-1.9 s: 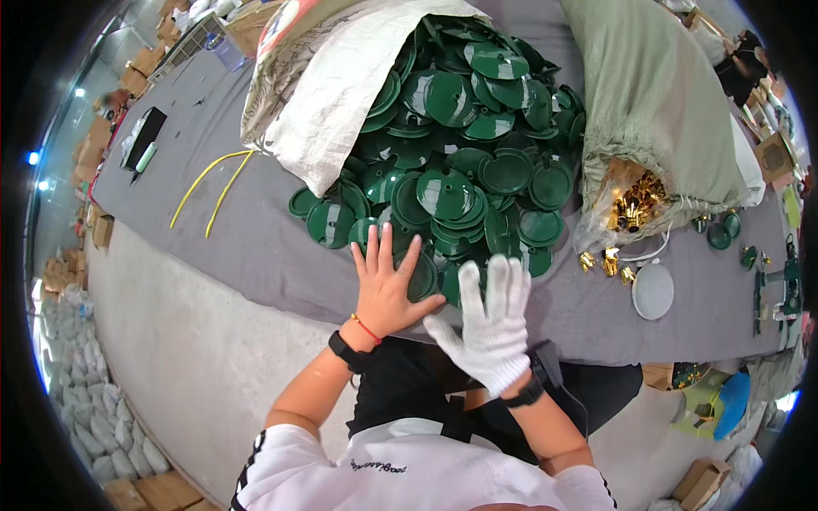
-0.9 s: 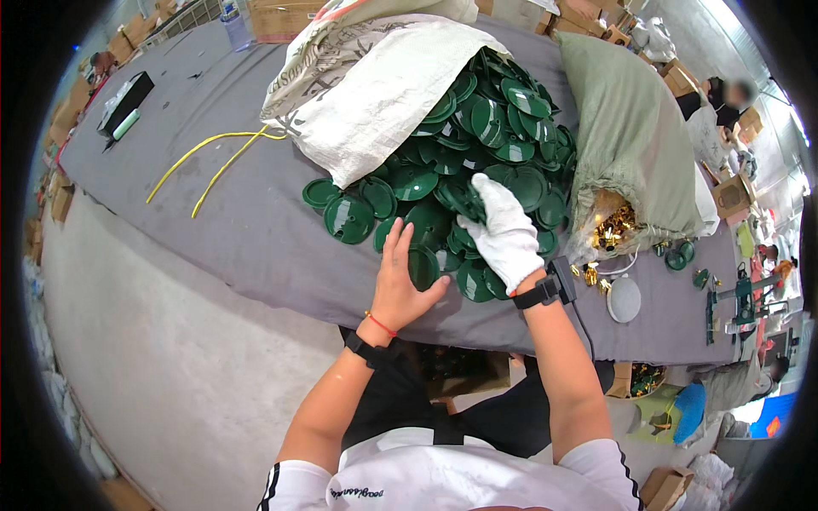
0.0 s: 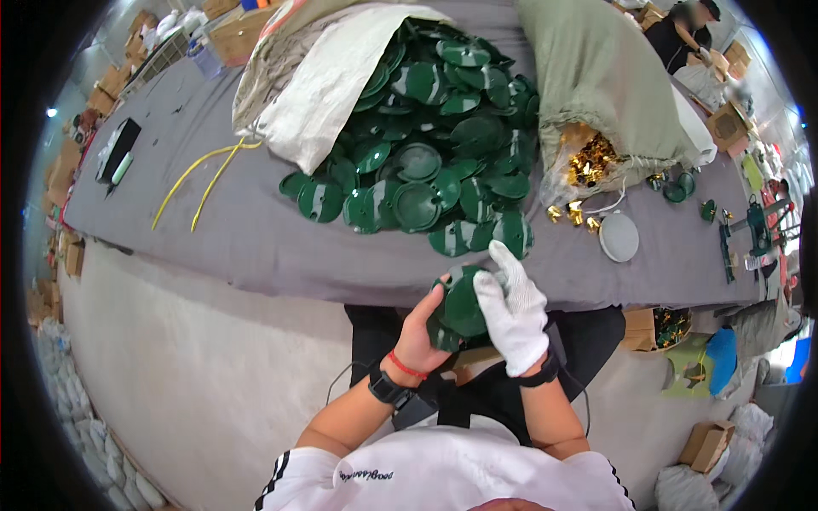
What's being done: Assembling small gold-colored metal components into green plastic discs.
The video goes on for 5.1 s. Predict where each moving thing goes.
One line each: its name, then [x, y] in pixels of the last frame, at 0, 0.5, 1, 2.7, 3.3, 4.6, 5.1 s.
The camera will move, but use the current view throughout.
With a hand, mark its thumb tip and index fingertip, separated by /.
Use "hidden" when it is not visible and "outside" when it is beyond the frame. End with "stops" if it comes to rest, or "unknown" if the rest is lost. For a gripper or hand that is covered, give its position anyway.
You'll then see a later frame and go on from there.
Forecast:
stack of green plastic discs: [463, 307] [465, 344] [455, 346] [444, 333] [401, 329] [406, 318] [423, 320]
left hand: [426, 289]/[459, 275] [441, 313]/[482, 316] [436, 312]/[475, 318] [438, 307]/[462, 310] [385, 303]/[420, 301] [383, 297]/[422, 287] [404, 299]/[440, 289]
right hand: [477, 285]/[490, 254] [497, 314]/[492, 288] [478, 362]/[494, 333] [517, 391]/[514, 380] [494, 241]/[522, 208] [541, 204]/[578, 187] [541, 230]/[564, 223]

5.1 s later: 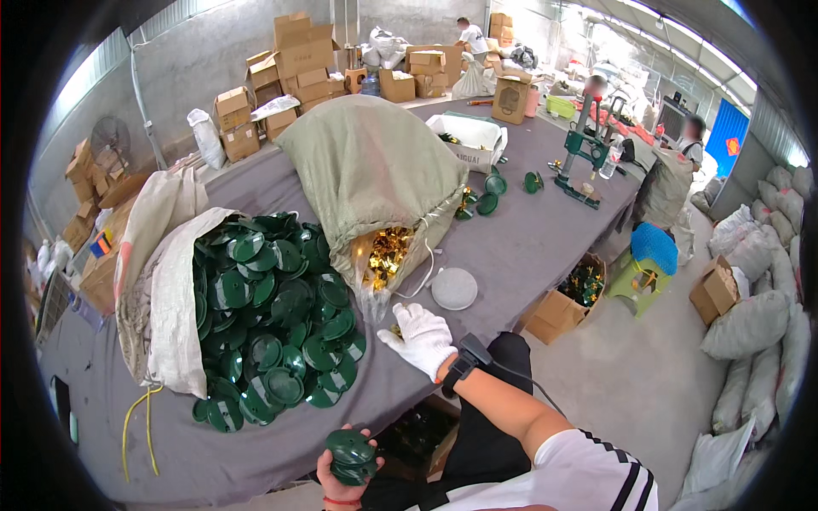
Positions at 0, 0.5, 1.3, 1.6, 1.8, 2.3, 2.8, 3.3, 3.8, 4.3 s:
stack of green plastic discs: [350, 456] [357, 449] [374, 462] [376, 474] [376, 474] [387, 473] [390, 470] [398, 475] [402, 471] [391, 482]
gold metal component: hidden [395, 330] [406, 448] [409, 453] [409, 460] [416, 467] [408, 459] hidden hidden hidden
gold metal component: hidden [403, 309] [423, 461] [428, 460] [430, 460] [436, 459] [441, 458] [412, 462] [411, 460] hidden
left hand: [322, 450]/[346, 426] [334, 442]/[360, 420] [384, 469]/[371, 428] [367, 471]/[386, 443] [368, 465]/[392, 443] [385, 455]/[405, 449] [391, 461]/[391, 450] [392, 463]/[396, 445] [416, 468]/[408, 446] [379, 459]/[389, 451]
right hand: [386, 332]/[403, 310] [397, 335]/[403, 322] [407, 449]/[395, 439] [408, 467]/[389, 443] [410, 469]/[388, 445] [419, 466]/[406, 453] [421, 448]/[421, 452] [420, 472]/[412, 453] [417, 466]/[412, 461] [424, 416]/[416, 424]

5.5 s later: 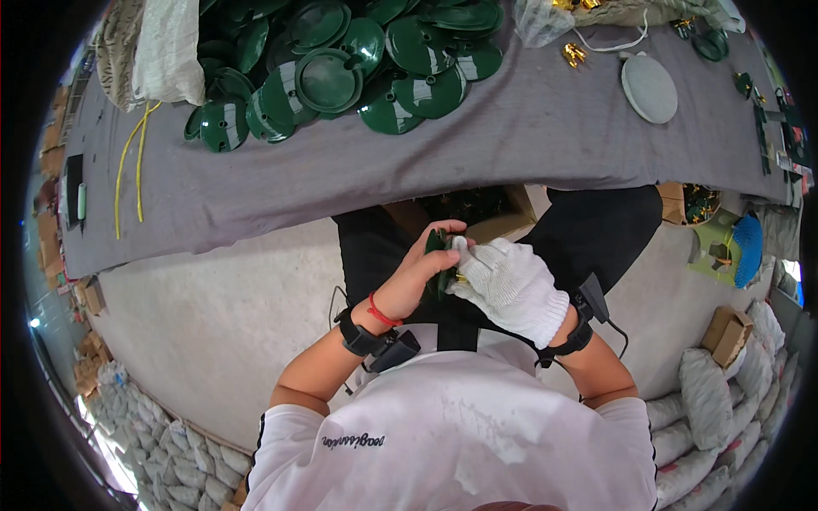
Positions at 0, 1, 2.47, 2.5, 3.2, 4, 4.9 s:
stack of green plastic discs: [437, 262] [402, 246] hidden hidden [414, 236] stops
left hand: [451, 251]/[464, 224] [385, 204]/[418, 209] [447, 239]/[456, 225] [450, 243]/[454, 224] [418, 199]/[429, 203] [424, 194]/[439, 202] [430, 198]/[440, 205]
right hand: [459, 287]/[457, 249] [487, 181]/[493, 150] [456, 261]/[450, 255] [455, 260]/[449, 259] outside outside [520, 79]/[533, 56]

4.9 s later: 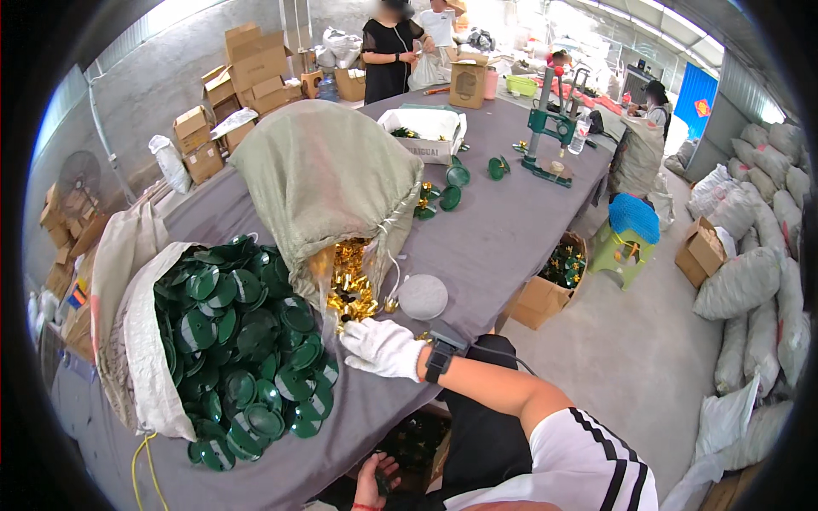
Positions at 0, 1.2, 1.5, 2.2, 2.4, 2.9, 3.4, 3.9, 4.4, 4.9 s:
stack of green plastic discs: [263, 420] [263, 420] [263, 420] [263, 420] [263, 420] [263, 420] [263, 420] [258, 409] [253, 399] [265, 419]
gold metal component: hidden [361, 453] [372, 462] [387, 482] [388, 480] hidden hidden hidden hidden hidden
left hand: [371, 453]/[385, 453] [358, 454]/[372, 448] [360, 459]/[376, 455] [345, 457]/[379, 451] [344, 458]/[377, 446] [385, 469]/[370, 450] [291, 436]/[275, 427] [291, 401]/[256, 377] [263, 403]/[246, 389] [258, 426]/[249, 414]
right hand: [354, 360]/[351, 340] [374, 459]/[350, 437] [375, 473]/[359, 449] [391, 486]/[375, 471] [392, 485]/[380, 470] [390, 471]/[397, 478] [402, 439]/[386, 427] [431, 342]/[420, 333] [525, 267]/[523, 247] [350, 427]/[341, 380]

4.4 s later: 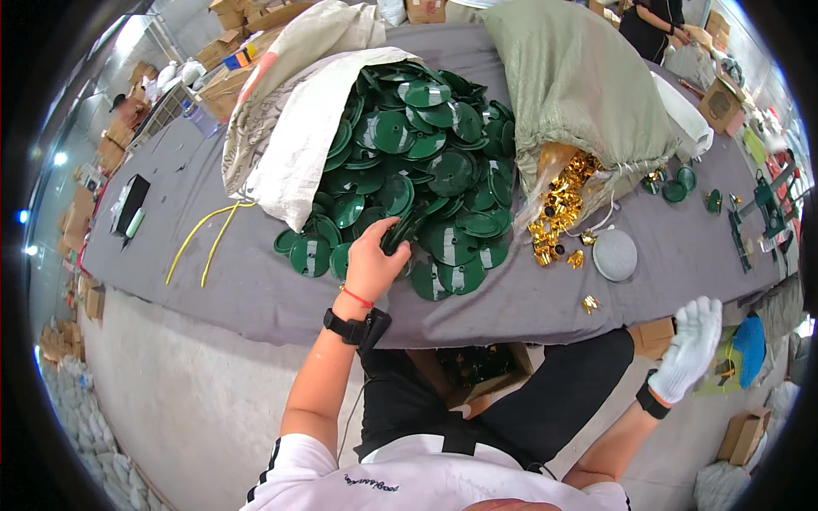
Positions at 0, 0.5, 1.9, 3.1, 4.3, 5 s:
stack of green plastic discs: [397, 234] [405, 260] [452, 349] [437, 334] [439, 333] [448, 361]
gold metal component: [589, 304] [589, 304] [589, 304] [589, 304] hidden [481, 357]
left hand: [404, 243]/[395, 220] [391, 264]/[386, 246] [433, 327]/[468, 326] [429, 315]/[458, 308] [419, 318]/[450, 298] [441, 346]/[468, 329]
right hand: [704, 311]/[710, 292] [493, 328]/[525, 280] [674, 322]/[666, 305] [443, 352]/[452, 312] [694, 282]/[700, 273] [477, 366]/[476, 349]

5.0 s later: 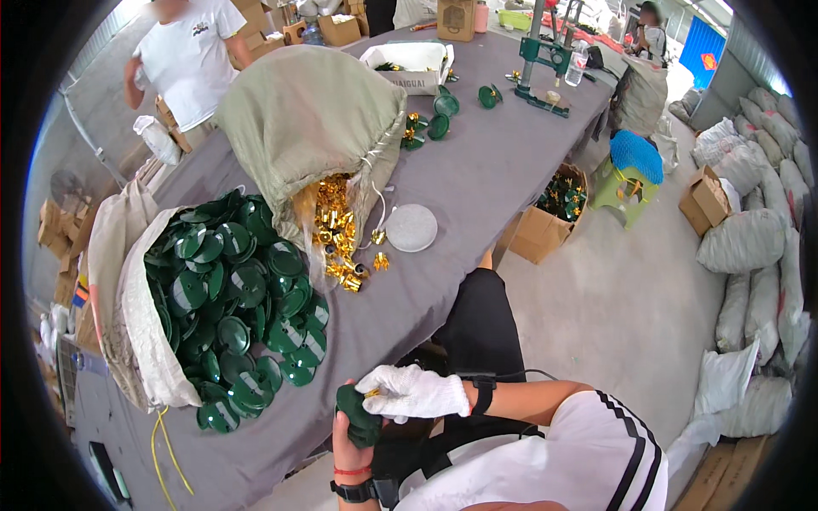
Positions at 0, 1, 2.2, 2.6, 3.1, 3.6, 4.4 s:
stack of green plastic discs: [358, 415] [386, 428] [367, 422] [356, 402] [338, 421] [352, 424] [383, 434]
gold metal component: [380, 261] [380, 261] [380, 261] [380, 261] [345, 383] [364, 415] hidden
left hand: [335, 412]/[351, 381] [389, 427]/[393, 407] [341, 412]/[365, 388] [325, 391]/[345, 369] [309, 415]/[324, 391] [330, 423]/[348, 389] [362, 413]/[370, 407]
right hand: [369, 404]/[364, 391] [401, 424]/[403, 422] [370, 268]/[370, 262] [373, 340]/[368, 323] [336, 397]/[334, 376] [375, 428]/[350, 403] [364, 275]/[363, 256]

